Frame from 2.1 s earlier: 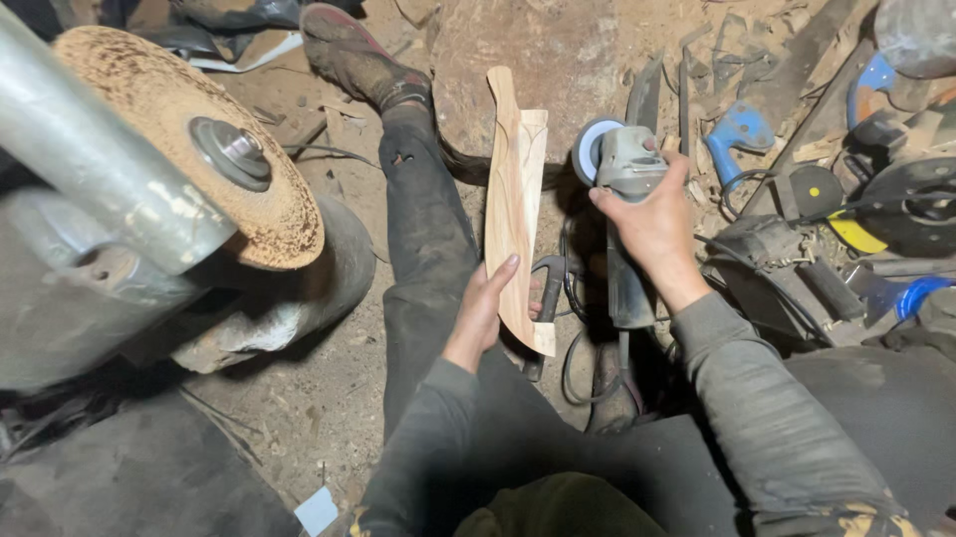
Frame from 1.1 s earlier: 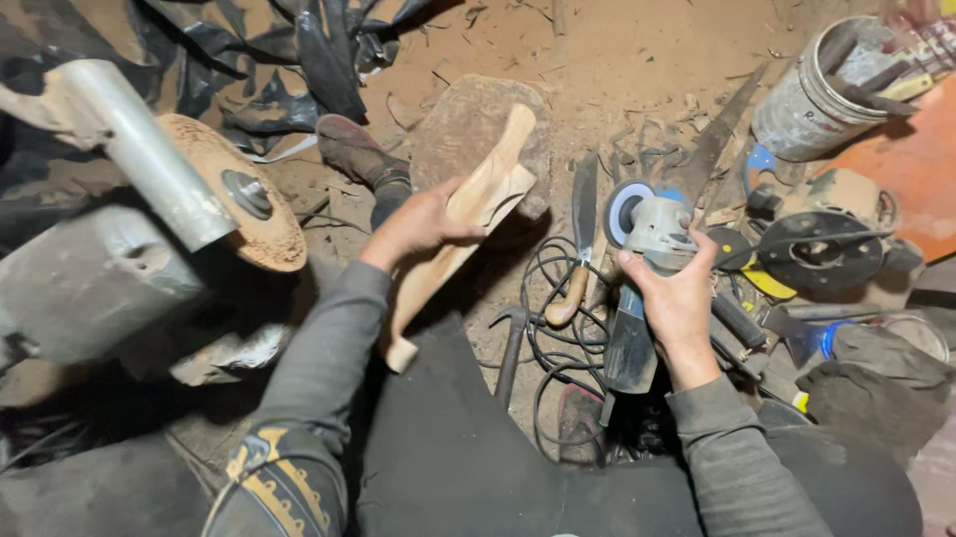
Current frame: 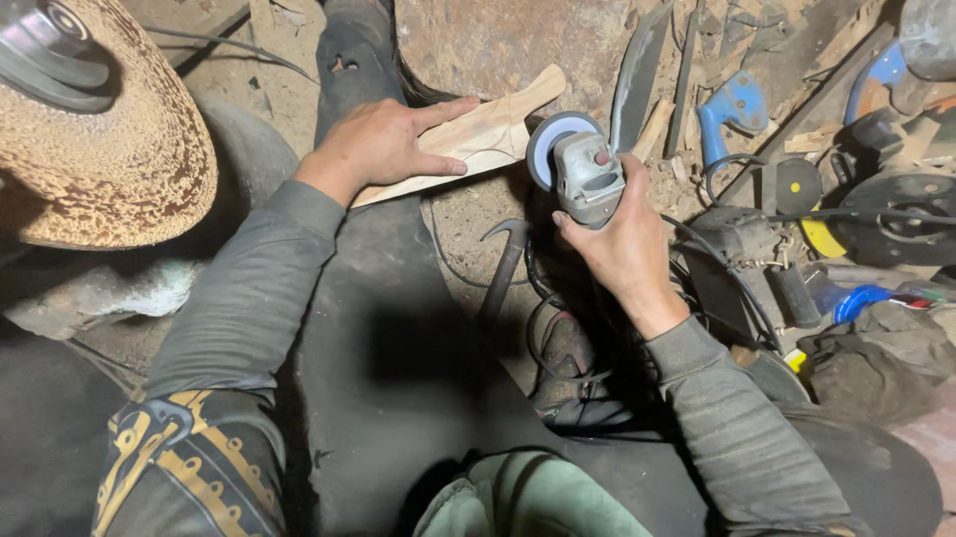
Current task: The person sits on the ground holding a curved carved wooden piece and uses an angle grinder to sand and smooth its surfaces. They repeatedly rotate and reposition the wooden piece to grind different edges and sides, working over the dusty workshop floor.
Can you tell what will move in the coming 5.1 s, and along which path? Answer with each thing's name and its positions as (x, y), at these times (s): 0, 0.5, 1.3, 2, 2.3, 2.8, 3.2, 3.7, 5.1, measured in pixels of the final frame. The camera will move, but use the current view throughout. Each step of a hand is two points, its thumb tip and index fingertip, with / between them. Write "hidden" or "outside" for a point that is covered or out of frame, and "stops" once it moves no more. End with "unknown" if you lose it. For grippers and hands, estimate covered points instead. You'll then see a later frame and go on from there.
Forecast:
angle grinder with blue sanding disc: (595, 206) (577, 205) (577, 207) (578, 206) (576, 204) (575, 201) (575, 198) (573, 195) (572, 183)
right hand: (559, 217)/(626, 150) (544, 220)/(607, 152) (545, 221)/(608, 155) (544, 220)/(608, 153) (544, 219)/(606, 151) (543, 216)/(605, 146) (542, 212)/(604, 143) (540, 209)/(600, 140) (538, 197)/(603, 128)

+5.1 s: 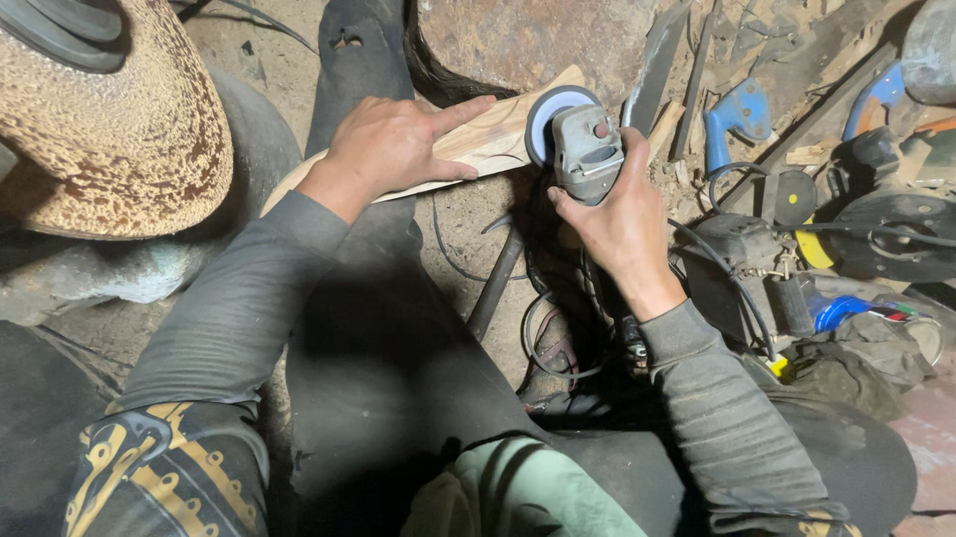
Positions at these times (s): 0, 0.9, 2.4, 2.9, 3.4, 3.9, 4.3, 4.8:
angle grinder with blue sanding disc: (592, 182) (591, 173) (631, 148) (592, 198) (585, 200) (584, 189) (585, 180) (586, 174)
right hand: (555, 194)/(628, 128) (555, 183)/(629, 117) (590, 143)/(681, 92) (554, 209)/(625, 151) (548, 213)/(623, 151) (546, 201)/(619, 139) (549, 194)/(622, 131) (549, 187)/(624, 124)

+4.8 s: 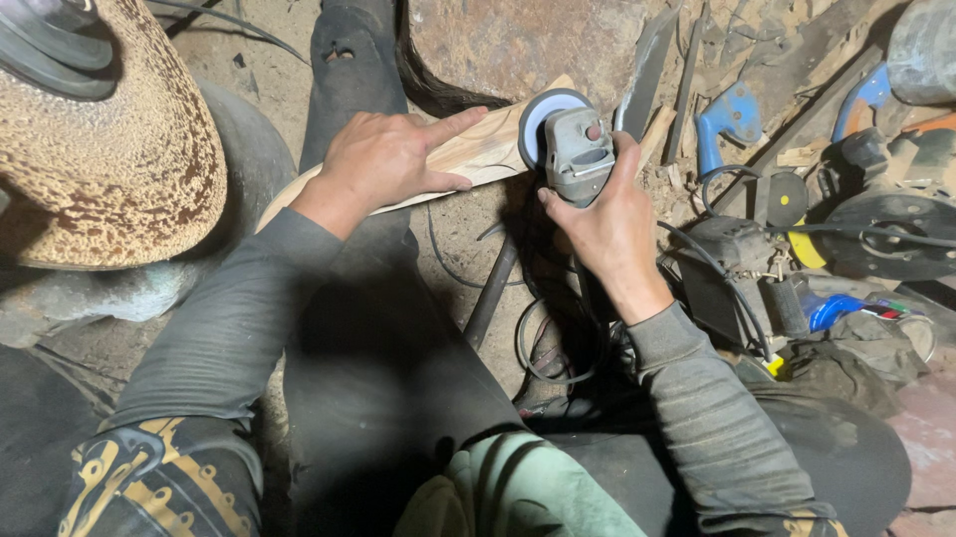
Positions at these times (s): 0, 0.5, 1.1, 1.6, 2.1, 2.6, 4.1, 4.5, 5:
angle grinder with blue sanding disc: (581, 182) (582, 174) (582, 167) (599, 156) (598, 161) (635, 142) (626, 119) (606, 138) (588, 145)
right hand: (544, 195)/(618, 132) (545, 186)/(620, 122) (547, 177)/(621, 113) (558, 162)/(638, 106) (559, 168)/(639, 110) (592, 142)/(678, 85) (583, 118)/(664, 52) (566, 145)/(642, 76) (551, 160)/(625, 86)

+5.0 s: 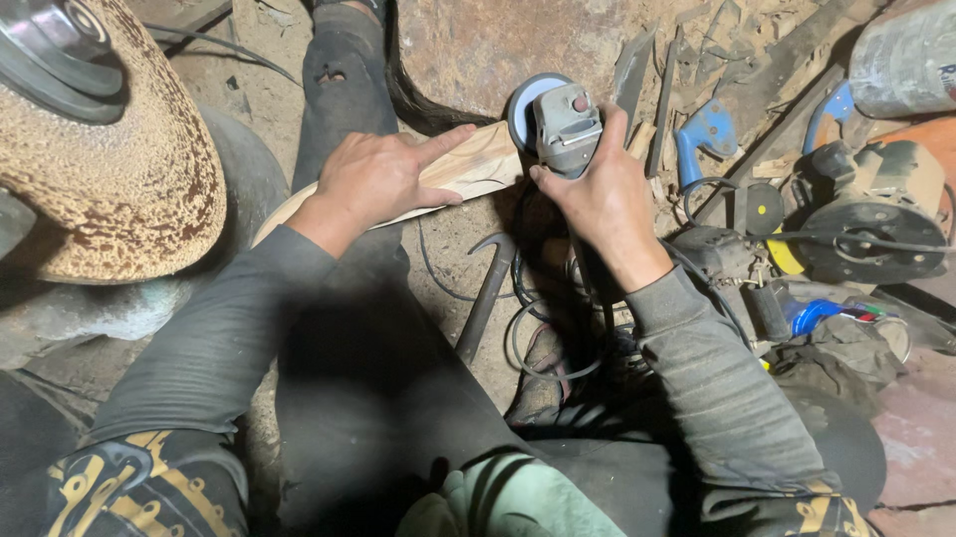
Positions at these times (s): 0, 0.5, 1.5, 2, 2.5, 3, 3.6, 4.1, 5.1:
curved carved wooden sheath: (430, 176) (428, 175) (429, 176) (429, 175) (429, 176) (461, 142) (647, 281) (630, 312) (532, 244)
angle grinder with blue sanding disc: (572, 160) (567, 173) (614, 121) (579, 159) (582, 150) (809, 220) (801, 335) (795, 334) (757, 325)
left hand: (458, 201)/(473, 124) (459, 202)/(472, 124) (459, 207)/(472, 127) (457, 205)/(472, 126) (458, 205)/(471, 125) (491, 173)/(459, 97) (656, 268)/(629, 204) (626, 285)/(615, 228) (534, 271)/(516, 218)
right hand: (537, 174)/(605, 104) (534, 188)/(603, 122) (573, 121)/(652, 62) (545, 172)/(615, 105) (549, 163)/(619, 101) (798, 177)/(940, 135) (823, 291)/(842, 270) (820, 295)/(866, 275) (755, 292)/(811, 267)

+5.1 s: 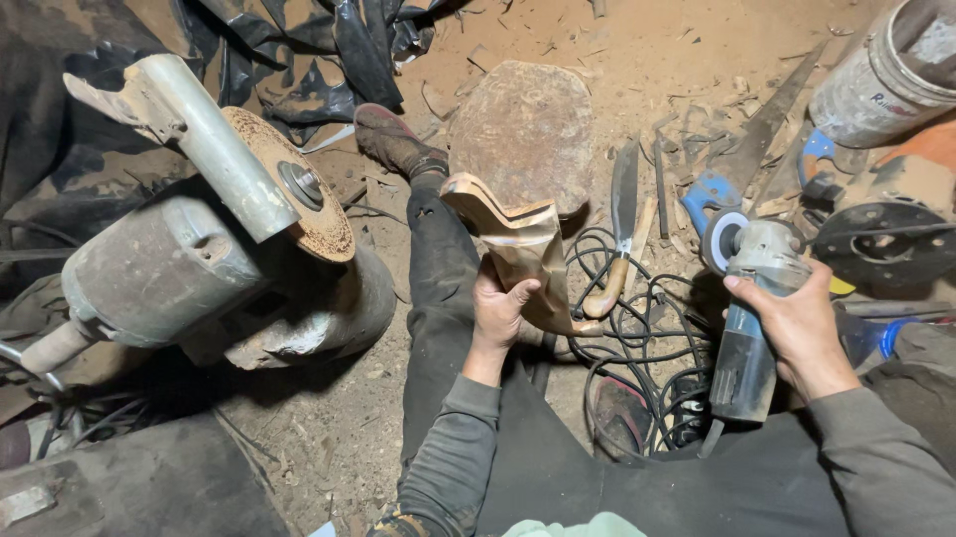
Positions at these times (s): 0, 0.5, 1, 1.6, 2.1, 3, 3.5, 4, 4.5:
curved carved wooden sheath: (526, 261) (518, 258) (544, 153) (565, 174) (611, 170) (543, 190) (529, 208) (538, 201) (540, 202)
angle grinder with blue sanding disc: (754, 313) (747, 321) (733, 309) (731, 309) (762, 306) (685, 245) (595, 233) (557, 253) (569, 256)
left hand: (536, 283)/(521, 254) (487, 252)/(475, 230) (561, 202)/(581, 207) (526, 225)/(521, 206) (563, 235)/(568, 243) (505, 227)/(505, 234) (481, 268)/(487, 238) (478, 276)/(483, 245) (484, 281)/(490, 246)
right hand: (732, 282)/(786, 257) (730, 291)/(778, 264) (717, 284)/(766, 256) (720, 278)/(768, 251) (770, 267)/(813, 245) (671, 224)/(670, 227) (563, 243)/(606, 190) (530, 270)/(569, 215) (539, 273)/(580, 213)

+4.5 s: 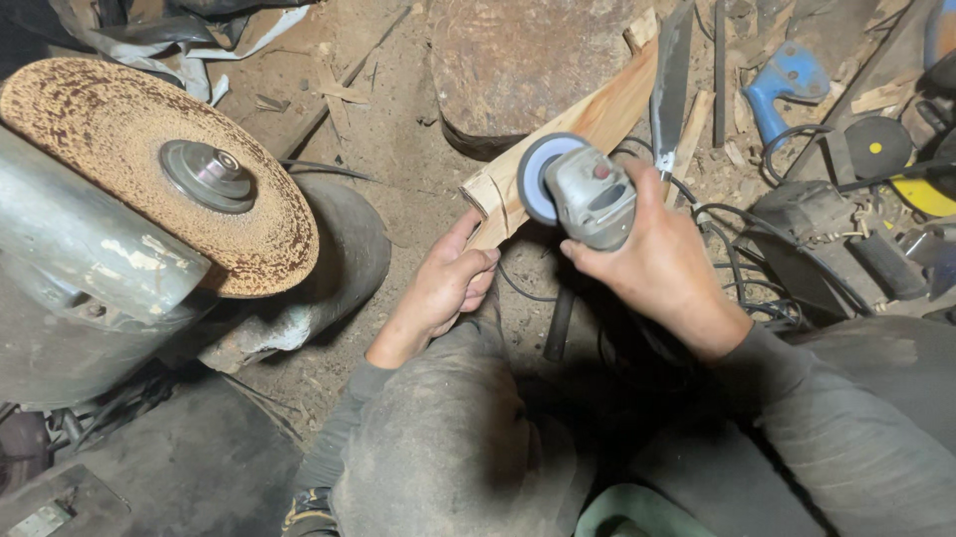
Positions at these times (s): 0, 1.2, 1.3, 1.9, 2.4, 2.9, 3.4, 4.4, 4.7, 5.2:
angle grinder with blue sanding disc: (606, 224) (607, 248) (598, 260) (597, 256) (611, 235) (631, 217) (597, 239) (598, 230) stops
right hand: (566, 249)/(623, 159) (575, 277)/(634, 190) (569, 287)/(626, 195) (569, 283)/(627, 192) (573, 260)/(631, 177) (591, 239)/(660, 158) (562, 263)/(623, 180) (559, 256)/(626, 165) stops

